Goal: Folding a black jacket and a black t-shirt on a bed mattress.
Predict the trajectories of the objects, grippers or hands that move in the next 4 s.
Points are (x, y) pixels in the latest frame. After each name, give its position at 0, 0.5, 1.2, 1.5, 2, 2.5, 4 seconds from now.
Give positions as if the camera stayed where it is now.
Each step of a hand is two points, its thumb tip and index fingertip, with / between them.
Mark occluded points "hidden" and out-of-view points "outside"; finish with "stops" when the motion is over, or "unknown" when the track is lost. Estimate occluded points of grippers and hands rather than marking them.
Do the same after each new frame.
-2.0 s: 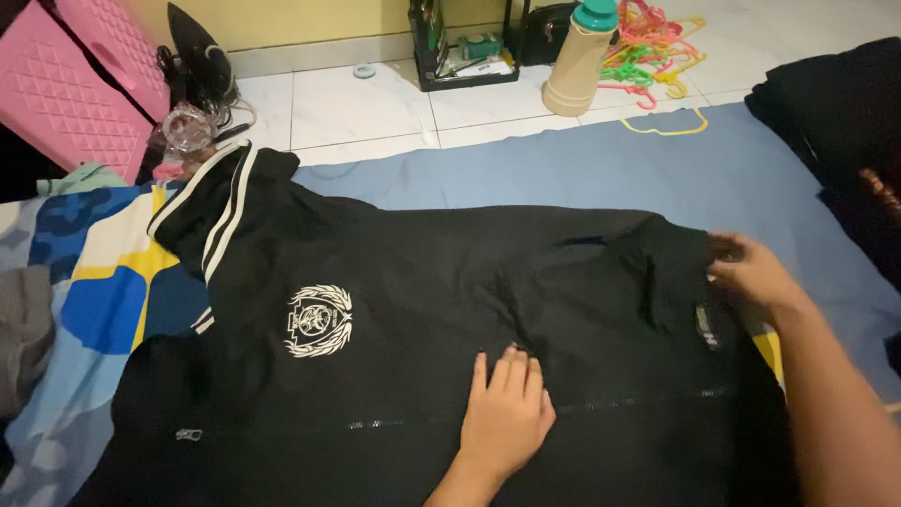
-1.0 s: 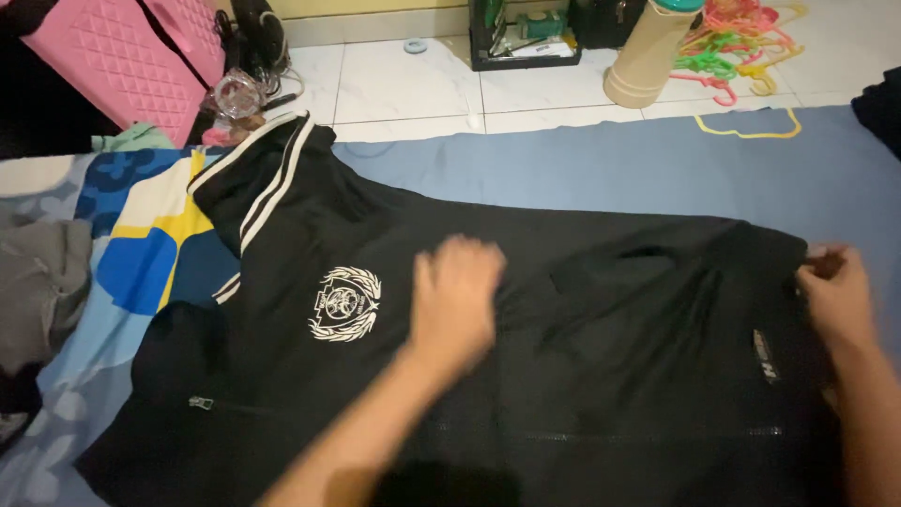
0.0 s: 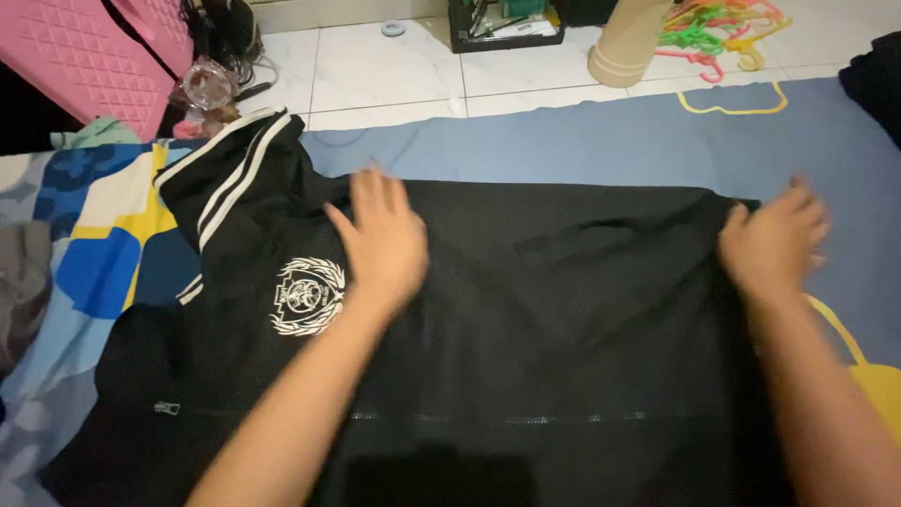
left hand: (411, 223)/(387, 180) (423, 280)/(376, 235) (508, 328)/(483, 282) (509, 331)/(482, 279) (509, 331)/(483, 277) (524, 346)/(515, 298) (645, 377)/(635, 304)
right hand: (737, 208)/(789, 185) (605, 303)/(612, 249) (572, 194)/(576, 193) (552, 218)/(548, 213) (547, 210)/(544, 208) (593, 200)/(603, 205) (743, 219)/(761, 221)

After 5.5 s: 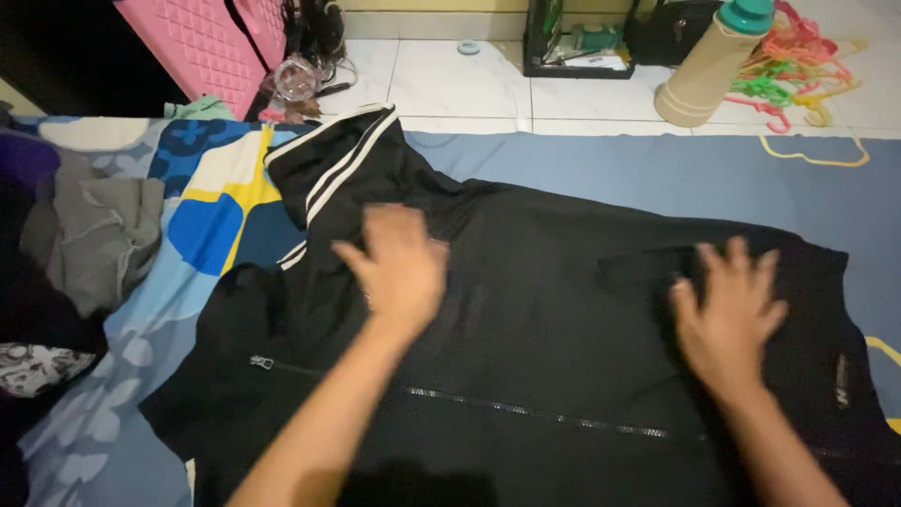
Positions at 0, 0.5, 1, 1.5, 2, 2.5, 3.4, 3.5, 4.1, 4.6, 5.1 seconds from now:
black zip jacket with white stripes: (507, 359) (524, 360) (511, 355) (534, 358) (529, 372) (531, 382) (523, 396) (524, 397) (542, 371) (535, 375) (515, 384)
left hand: (438, 247)/(404, 210) (305, 232)/(293, 247) (478, 296)/(459, 248) (443, 270)/(409, 230) (464, 440)/(459, 369) (339, 506)/(346, 422) outside outside outside/(230, 505) outside (249, 321)/(249, 329)
right hand: (677, 289)/(707, 249) (640, 297)/(666, 255) (524, 334)/(531, 284) (719, 348)/(742, 309) (698, 493)/(741, 448) outside/(596, 503) outside outside outside outside outside

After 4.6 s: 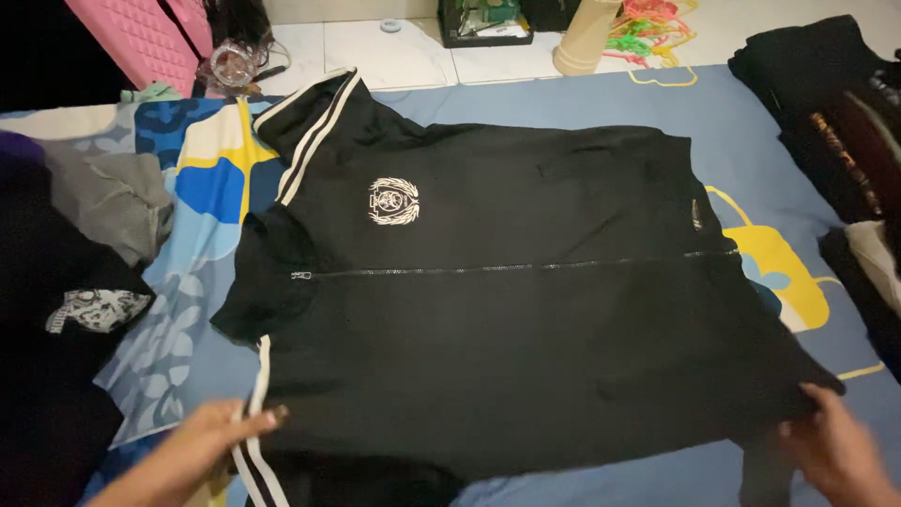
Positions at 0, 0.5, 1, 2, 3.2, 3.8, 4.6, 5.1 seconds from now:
black zip jacket with white stripes: (504, 265) (495, 259) (493, 249) (489, 253) (499, 242) (485, 246) (475, 244) (480, 240)
left hand: (273, 420)/(260, 437) (280, 244)/(279, 253) (262, 263)/(275, 271) (265, 337)/(252, 341) (375, 407)/(371, 412) (306, 256)/(325, 248) (376, 269)/(400, 259) (412, 337)/(416, 297)
right hand: (788, 430)/(804, 388) (805, 272)/(788, 270) (717, 233)/(709, 228) (736, 285)/(755, 277) (417, 420)/(416, 435) (448, 408)/(425, 382) (467, 329)/(452, 328) outside

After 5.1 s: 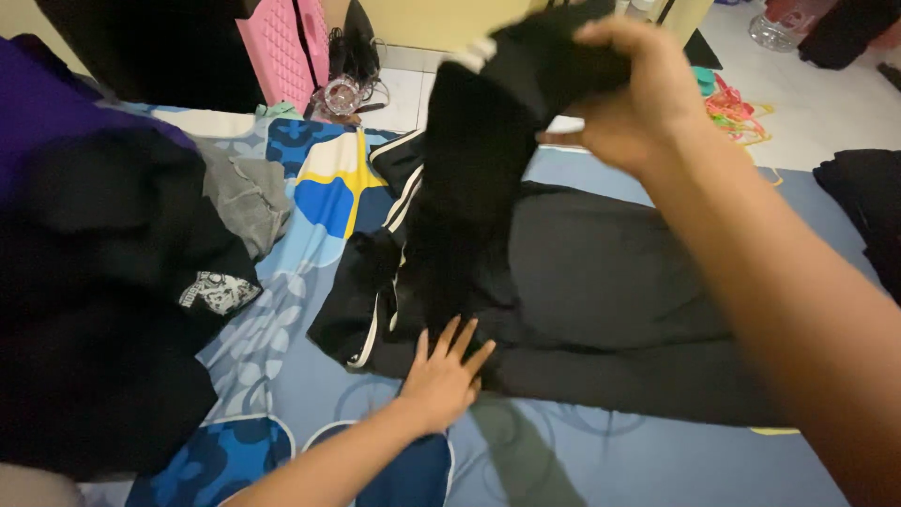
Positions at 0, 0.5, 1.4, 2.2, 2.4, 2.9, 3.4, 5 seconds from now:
black zip jacket with white stripes: (584, 307) (587, 304) (564, 315) (556, 315) (552, 312) (546, 313) (547, 314) (527, 385)
left hand: (480, 384)/(489, 345) (503, 373)/(505, 341) (422, 370)/(417, 339) (351, 377)/(353, 348) (341, 375)/(326, 361) (322, 351)/(312, 346) (326, 358)/(304, 357) (240, 486)/(261, 472)
right hand: (595, 30)/(560, 28) outside (776, 351)/(814, 344) (803, 384)/(835, 380) (818, 396)/(825, 404) (832, 428)/(847, 413) (841, 449)/(844, 436) outside

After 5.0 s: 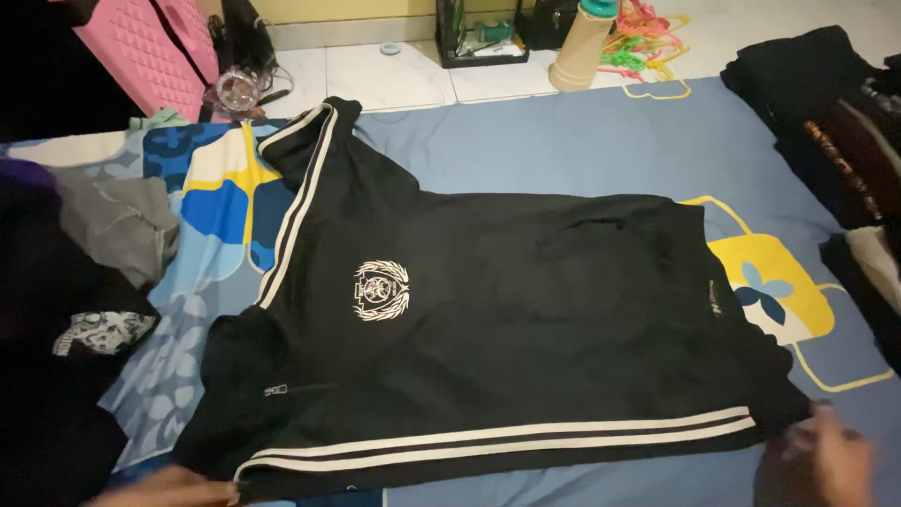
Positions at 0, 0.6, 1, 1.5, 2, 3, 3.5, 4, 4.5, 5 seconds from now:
left hand: (223, 501)/(244, 482) (439, 250)/(443, 235) (503, 222)/(511, 198) (498, 197)/(497, 194) (513, 235)/(514, 213) (555, 253)/(565, 234) (598, 236)/(595, 224) (608, 251)/(601, 243) (576, 239)/(562, 231) (524, 233)/(509, 199)
right hand: (812, 408)/(810, 425) (695, 247)/(715, 243) (673, 202)/(692, 221) (684, 207)/(687, 207) (591, 242)/(593, 221) (619, 242)/(616, 229) (620, 230)/(617, 222) (619, 220)/(618, 218) (620, 218)/(623, 199) (600, 245)/(614, 212)

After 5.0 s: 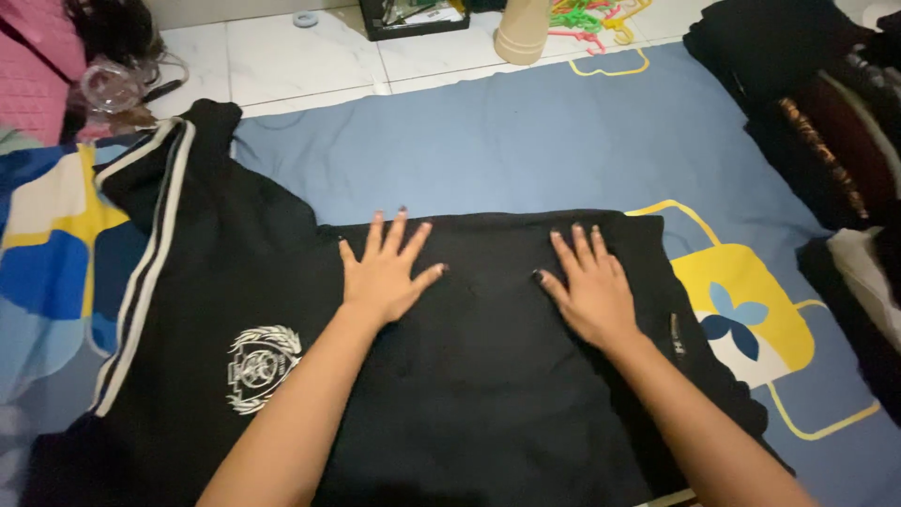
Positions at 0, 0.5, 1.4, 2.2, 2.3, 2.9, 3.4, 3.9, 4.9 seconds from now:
black zip jacket with white stripes: (429, 383) (419, 391) (425, 393) (403, 427) (398, 432) (393, 441) (397, 442) (392, 438) (389, 447)
left hand: (444, 270)/(426, 224) (322, 261)/(288, 224) (127, 267)/(135, 258) (146, 400)/(146, 404) (129, 385)/(124, 400) (65, 487)/(82, 467) (79, 454)/(89, 450) (111, 387)/(104, 386) (74, 391)/(61, 392)
right hand: (539, 277)/(555, 232) (578, 236)/(583, 213) (628, 241)/(629, 215) (704, 388)/(693, 348) (723, 385)/(712, 348) (785, 456)/(768, 418) (815, 429)/(811, 396) (715, 334)/(726, 343) (387, 498)/(388, 462)

